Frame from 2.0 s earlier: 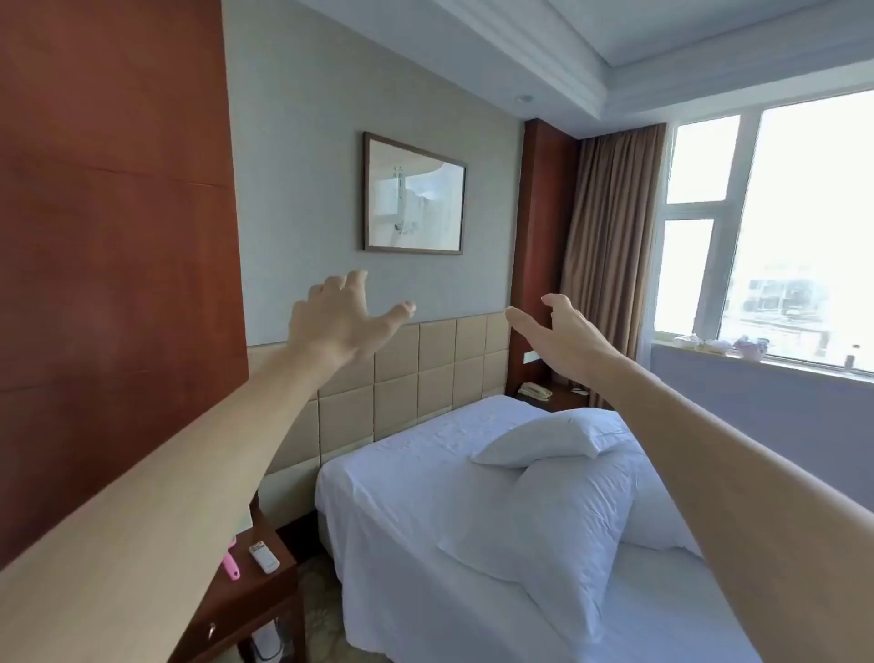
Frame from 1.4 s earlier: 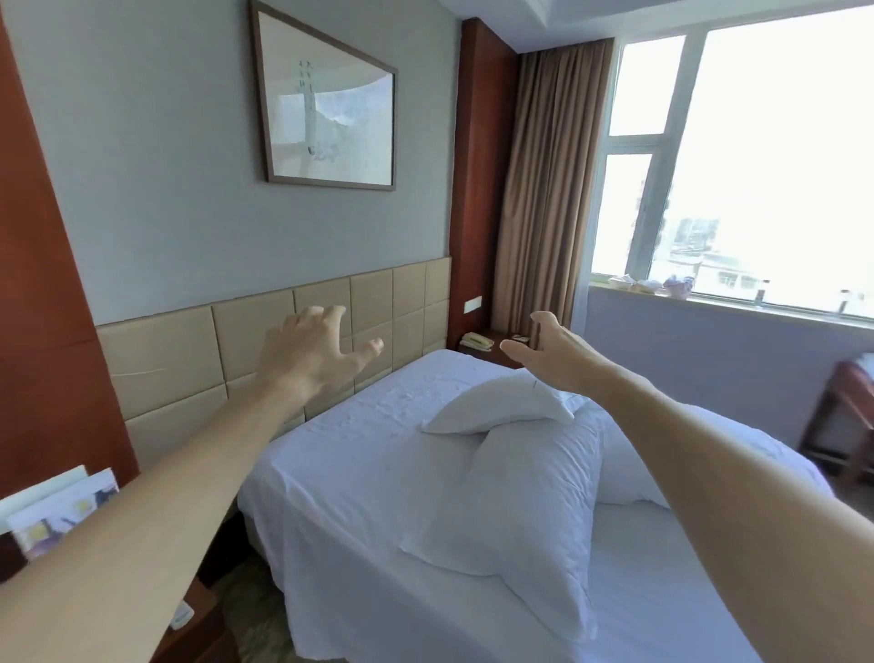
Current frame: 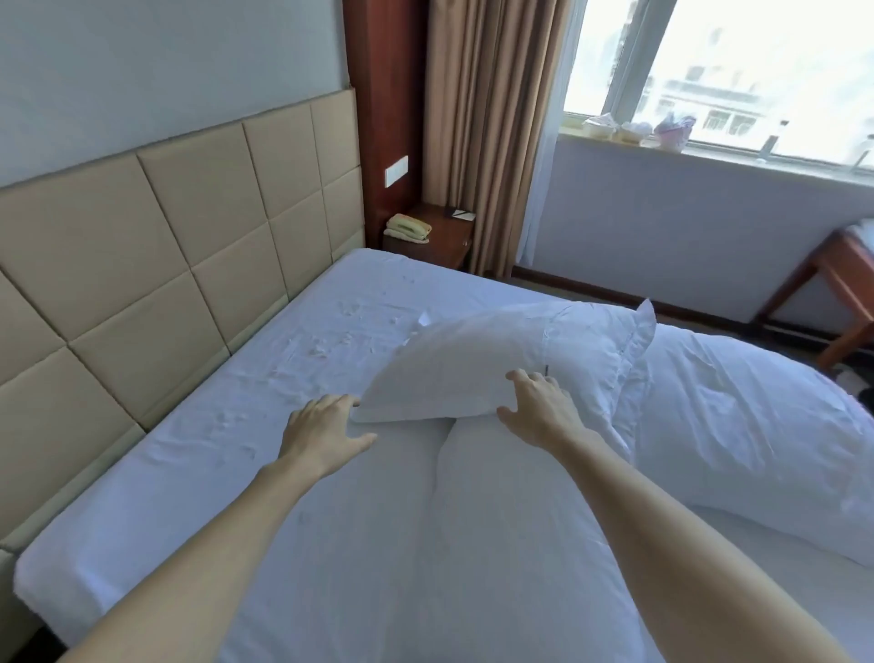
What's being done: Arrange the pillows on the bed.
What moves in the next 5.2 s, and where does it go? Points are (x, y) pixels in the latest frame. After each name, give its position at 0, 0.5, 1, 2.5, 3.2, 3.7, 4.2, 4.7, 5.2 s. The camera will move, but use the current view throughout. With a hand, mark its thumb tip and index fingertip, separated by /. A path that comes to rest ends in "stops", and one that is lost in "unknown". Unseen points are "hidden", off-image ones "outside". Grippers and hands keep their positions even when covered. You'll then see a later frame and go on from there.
white pillow with embroidered case: (512, 362) (512, 362) (501, 358) (508, 354) (513, 350) (606, 484) (760, 659) outside outside
left hand: (377, 431)/(358, 396) (391, 401)/(384, 387) (432, 424)/(423, 412) (432, 375)/(440, 370) (467, 250)/(471, 251) (623, 341)/(632, 350) outside outside outside
right hand: (502, 406)/(510, 373) (476, 403)/(483, 384) (502, 417)/(498, 381) (522, 388)/(507, 369) (589, 287)/(575, 276) (858, 428)/(828, 421) outside outside outside

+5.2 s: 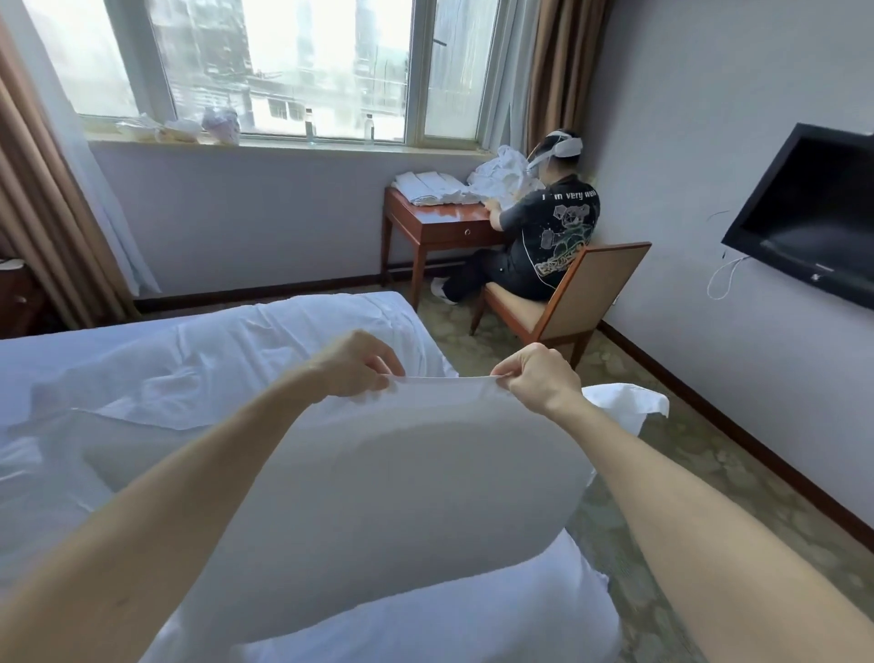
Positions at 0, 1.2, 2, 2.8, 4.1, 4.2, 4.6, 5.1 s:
white pillow with embroidered case: (389, 499) (341, 443) stops
plain white pillow: (117, 633) (117, 633) (117, 633) (117, 633) (83, 568) (77, 586) (61, 618) outside
left hand: (381, 382)/(397, 380) (336, 410)/(334, 406) outside outside outside outside outside outside
right hand: (503, 375)/(489, 377) (437, 379)/(432, 383) (108, 618)/(103, 628) outside outside outside outside outside

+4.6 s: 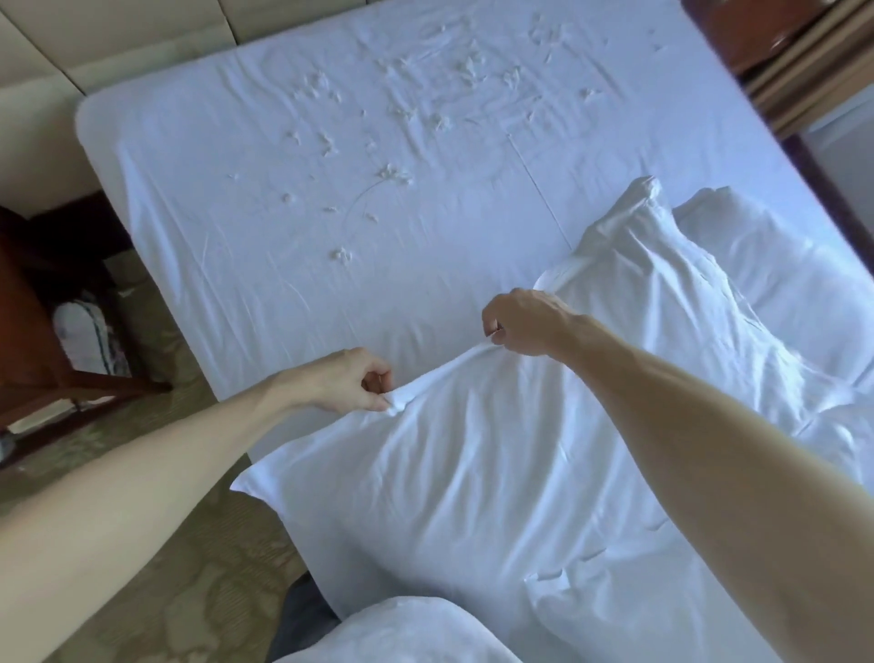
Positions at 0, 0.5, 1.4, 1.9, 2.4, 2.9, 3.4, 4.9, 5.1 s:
plain white pillow: (533, 431) (528, 480) hidden hidden hidden outside outside outside outside
left hand: (389, 410)/(385, 402) (400, 383)/(407, 378) unknown
right hand: (496, 329)/(486, 331) (598, 308)/(574, 313) unknown

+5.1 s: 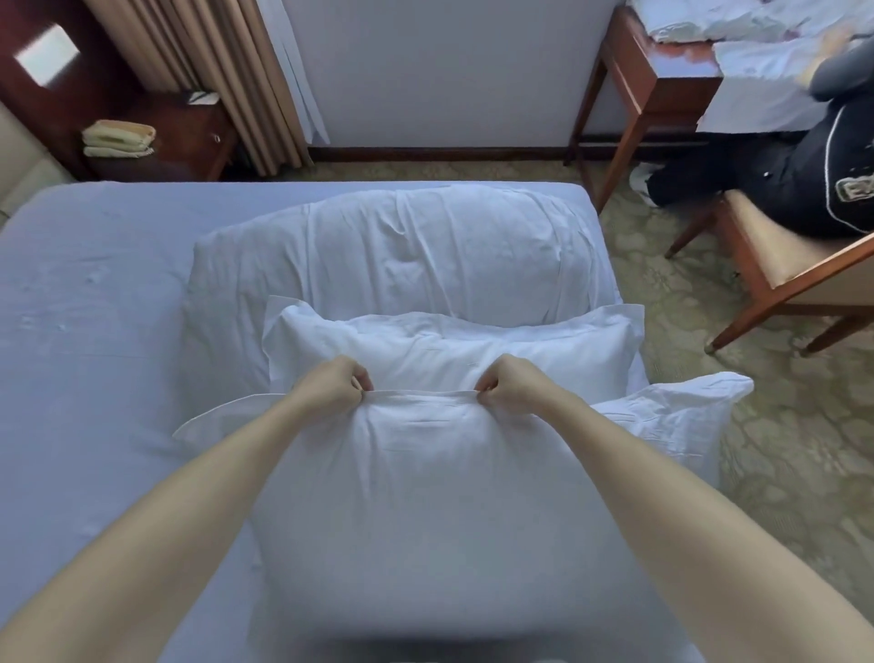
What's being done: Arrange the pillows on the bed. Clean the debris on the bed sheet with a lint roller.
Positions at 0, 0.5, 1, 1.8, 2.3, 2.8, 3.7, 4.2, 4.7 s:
plain white pillow: (457, 519) (467, 560) (464, 616) (547, 426) stops
left hand: (348, 399)/(365, 403) (344, 426)/(354, 423) (267, 486)/(279, 460) outside outside unknown
right hand: (488, 398)/(478, 408) (503, 420)/(497, 431) (495, 434)/(479, 418) outside outside outside outside outside outside

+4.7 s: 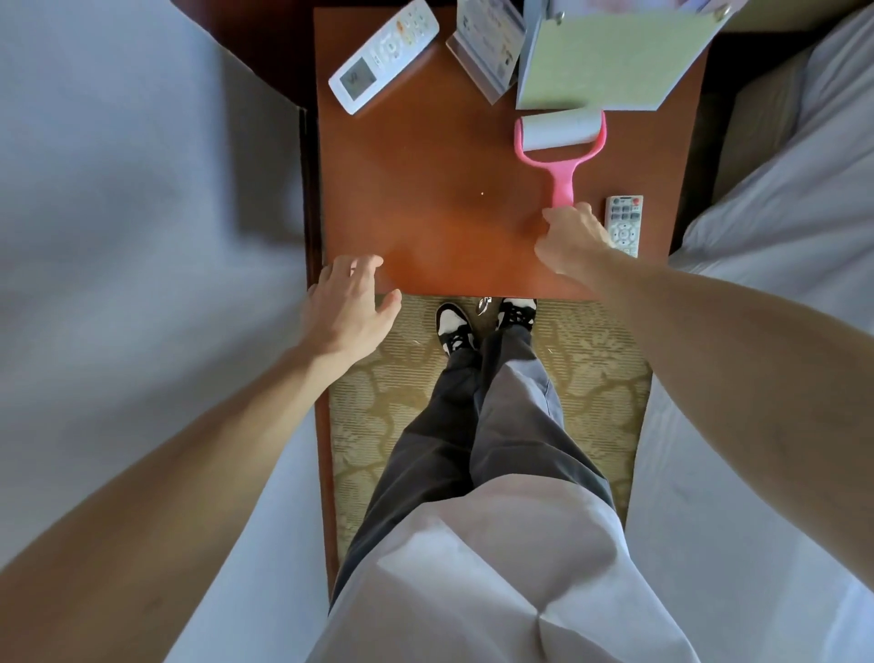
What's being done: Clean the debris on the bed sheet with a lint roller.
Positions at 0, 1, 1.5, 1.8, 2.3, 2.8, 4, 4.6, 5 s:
pink lint roller: (561, 159) outside outside outside outside outside outside outside outside
left hand: (395, 290)/(374, 261) outside outside outside outside outside outside outside outside
right hand: (557, 242)/(548, 218) outside outside outside outside outside outside outside outside

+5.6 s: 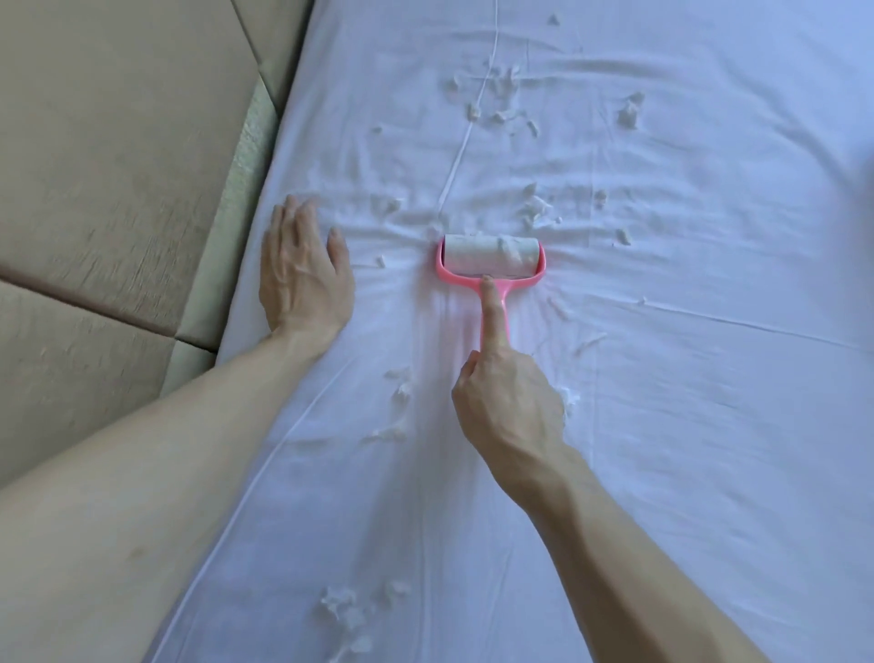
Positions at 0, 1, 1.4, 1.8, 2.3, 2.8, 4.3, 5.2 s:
pink lint roller: (492, 275) (487, 89) (490, 63) (494, 31) (534, 170) (539, 488) hidden hidden
left hand: (328, 230)/(305, 202) (326, 221)/(311, 186) (326, 219)/(310, 187) (328, 224)/(313, 191) (322, 235)/(312, 198) (347, 433)/(332, 386) unknown
right hand: (489, 364)/(491, 271) (481, 175)/(489, 89) (489, 144)/(494, 61) (483, 100)/(500, 25) (525, 254)/(554, 168) (524, 592)/(563, 510) unknown

